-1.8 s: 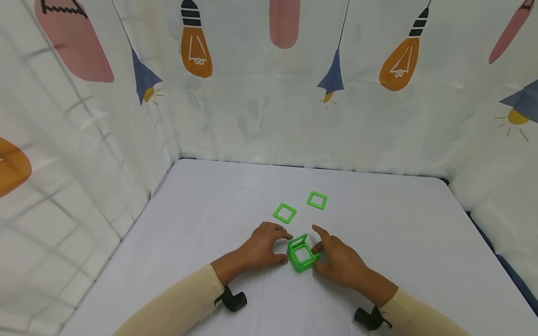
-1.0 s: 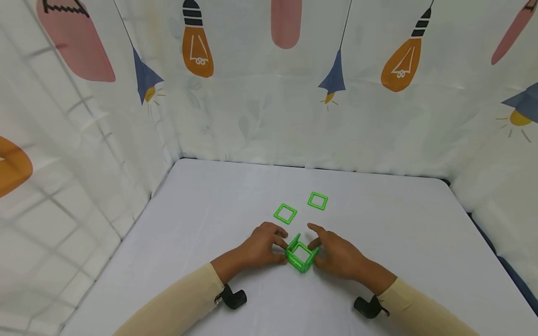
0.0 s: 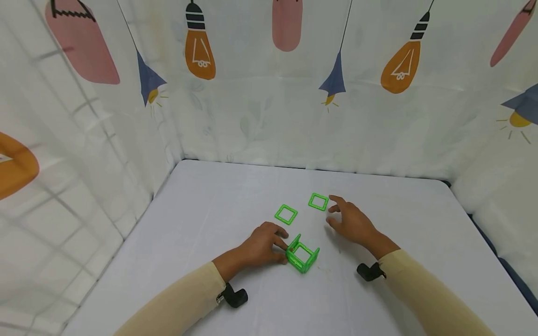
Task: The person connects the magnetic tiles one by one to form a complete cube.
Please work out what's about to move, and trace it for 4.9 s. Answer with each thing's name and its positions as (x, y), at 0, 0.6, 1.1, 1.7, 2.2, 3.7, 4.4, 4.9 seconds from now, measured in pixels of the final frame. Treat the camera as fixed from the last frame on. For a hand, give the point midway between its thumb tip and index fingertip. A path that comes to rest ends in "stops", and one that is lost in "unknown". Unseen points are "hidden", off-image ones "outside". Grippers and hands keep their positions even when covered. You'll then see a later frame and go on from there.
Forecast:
right hand: (322, 209) (322, 201) (309, 201) (300, 202) (294, 205) (285, 212) (288, 214) (292, 213)

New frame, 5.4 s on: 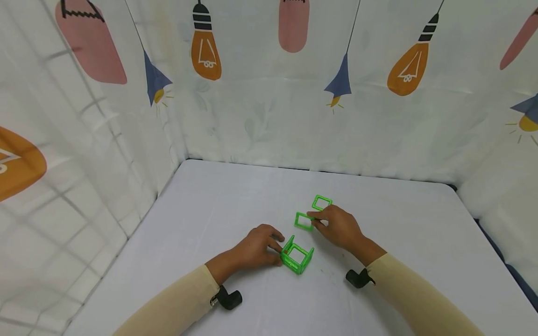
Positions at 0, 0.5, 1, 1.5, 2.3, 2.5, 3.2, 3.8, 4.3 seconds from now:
green square magnetic tile: (304, 221) (307, 228) (306, 235) (304, 240) (304, 245) (304, 245) (302, 243) stops
left hand: (274, 262) (274, 262) (273, 261) (274, 261) (274, 261) (274, 261) (276, 264) (279, 251) (281, 255)
right hand: (303, 223) (307, 231) (306, 238) (304, 243) (305, 247) (306, 247) (300, 259) (301, 254) (307, 246)

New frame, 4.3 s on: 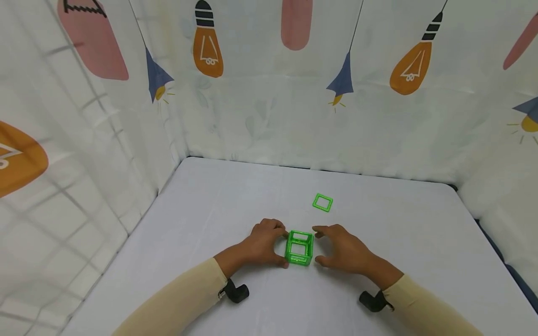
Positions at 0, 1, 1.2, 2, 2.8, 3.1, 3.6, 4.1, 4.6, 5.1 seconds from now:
green square magnetic tile: (323, 203) (322, 202) (323, 203) (323, 206) (320, 215) (317, 219) (312, 225) (307, 234) (302, 239) (300, 242)
right hand: (308, 245) (320, 204) (321, 203) (321, 202) (317, 210) (314, 214) (308, 220) (303, 228) (298, 234) (295, 237)

